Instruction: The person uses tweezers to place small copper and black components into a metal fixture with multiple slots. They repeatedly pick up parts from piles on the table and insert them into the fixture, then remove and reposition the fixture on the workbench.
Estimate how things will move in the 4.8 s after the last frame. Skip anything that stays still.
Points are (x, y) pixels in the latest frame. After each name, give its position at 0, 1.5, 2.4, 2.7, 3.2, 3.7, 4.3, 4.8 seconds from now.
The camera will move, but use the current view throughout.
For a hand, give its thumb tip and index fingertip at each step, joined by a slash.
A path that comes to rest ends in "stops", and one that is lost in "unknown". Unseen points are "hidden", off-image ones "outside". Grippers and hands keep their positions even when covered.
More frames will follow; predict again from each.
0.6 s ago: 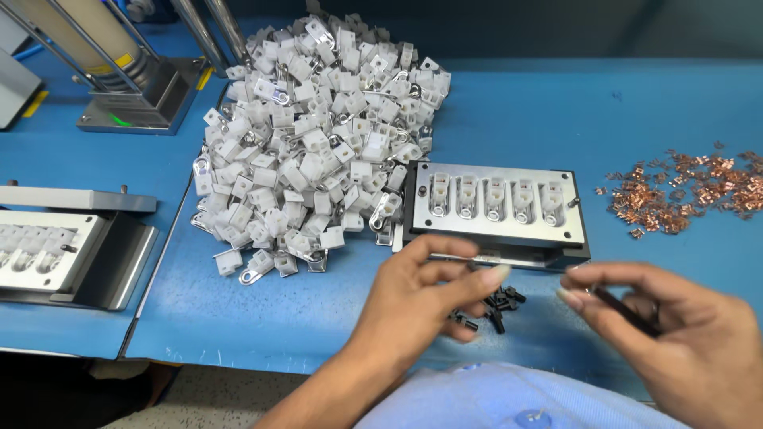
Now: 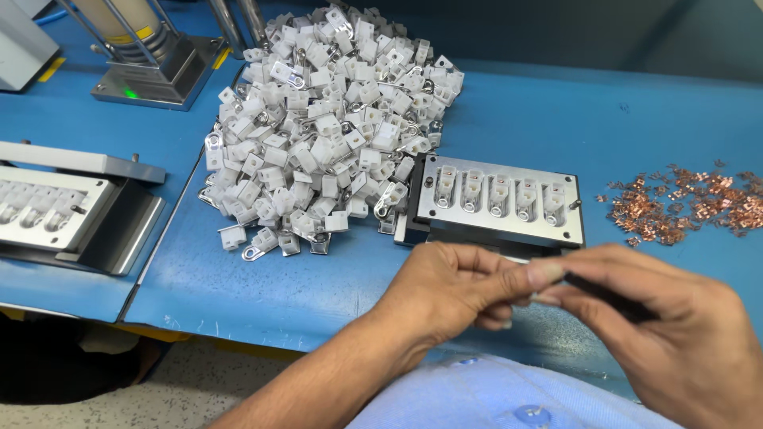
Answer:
black tweezers: (608, 297) (615, 311) (632, 292) (605, 320) (608, 338) (610, 309) (609, 269) (641, 302)
small black plastic pin: hidden hidden (558, 269) hidden hidden hidden (525, 293) (525, 293)
left hand: (536, 271)/(523, 287) (493, 302)/(495, 291) (550, 255)/(541, 282) (532, 311)/(527, 332) (571, 350)/(521, 368) (556, 289)/(531, 310) (505, 300)/(486, 286) (497, 258)/(506, 263)
right hand: (560, 295)/(544, 269) (583, 310)/(593, 295) (559, 291)/(577, 266) (550, 328)/(556, 307) (549, 355)/(556, 321) (558, 329)/(565, 298) (580, 277)/(597, 264) (583, 288)/(608, 281)

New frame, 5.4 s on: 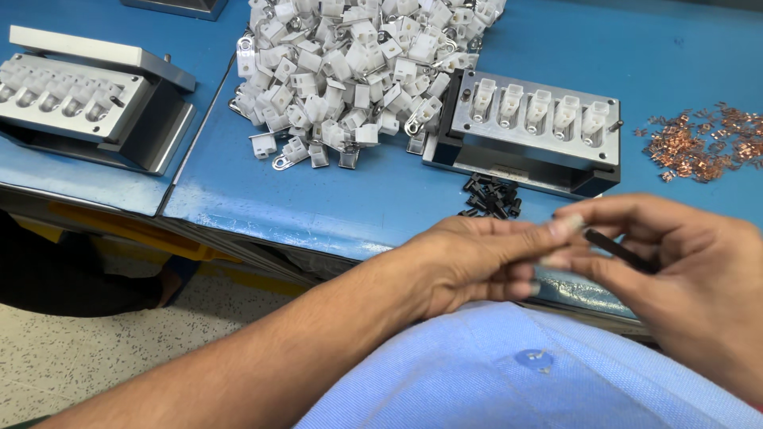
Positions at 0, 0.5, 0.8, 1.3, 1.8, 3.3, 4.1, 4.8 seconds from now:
black tweezers: (620, 251) (641, 249) (683, 220) (689, 236) (723, 185) (700, 245) (710, 227) (628, 217)
small black plastic pin: (559, 223) (566, 243) stops
small black plastic pin: hidden hidden hidden hidden (617, 172) (582, 242) stops
small black plastic pin: hidden hidden hidden hidden hidden hidden (449, 190) (528, 211)
left hand: (563, 233)/(548, 245) (521, 257)/(527, 235) (543, 237)/(537, 226) (561, 225)/(548, 218) (605, 157)/(597, 164) (466, 184)/(473, 169) (449, 191)/(458, 173) (559, 211)/(545, 211)
right hand: (569, 261)/(566, 218) (610, 252)/(605, 234) (627, 223)/(647, 219) (626, 233)/(639, 230) (628, 177)/(666, 131) (653, 256)/(668, 249) (655, 236)/(670, 227) (571, 228)/(578, 207)

